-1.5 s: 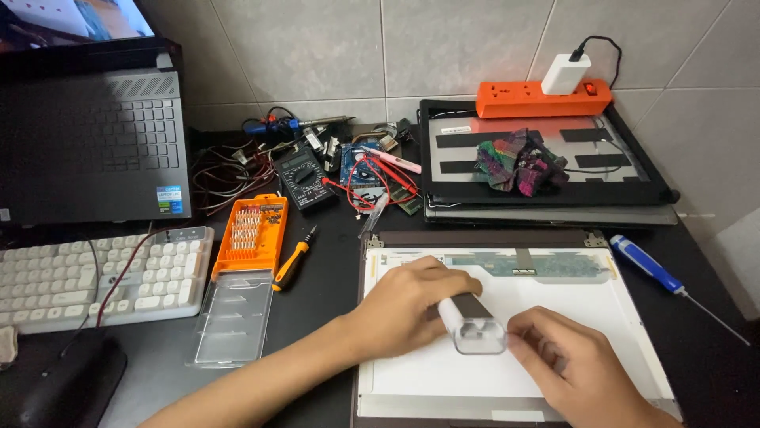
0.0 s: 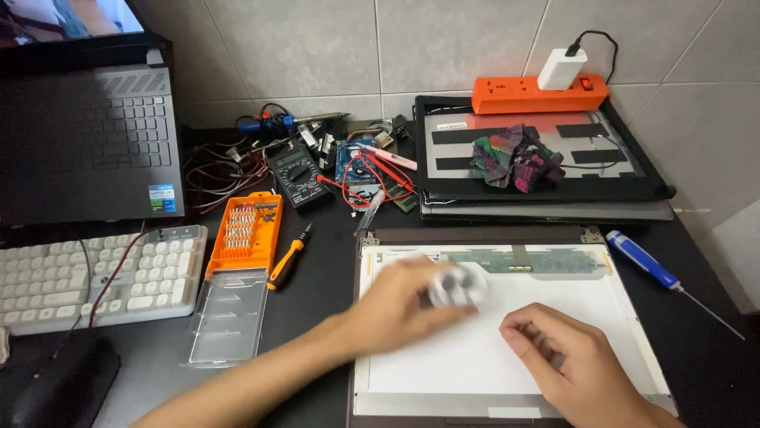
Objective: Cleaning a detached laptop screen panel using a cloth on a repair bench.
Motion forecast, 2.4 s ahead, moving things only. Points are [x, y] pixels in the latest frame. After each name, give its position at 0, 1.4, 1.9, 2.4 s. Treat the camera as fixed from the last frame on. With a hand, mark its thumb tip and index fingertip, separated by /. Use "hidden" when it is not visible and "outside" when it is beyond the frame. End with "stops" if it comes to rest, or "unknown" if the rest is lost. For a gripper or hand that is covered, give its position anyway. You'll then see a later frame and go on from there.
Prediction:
white and black plastic cleaning tool with clear cap: [457, 289] [456, 293] [461, 289] [482, 345]
left hand: [471, 319]/[470, 301] [469, 337]/[475, 316] [479, 335]/[465, 325] [477, 386]/[478, 367]

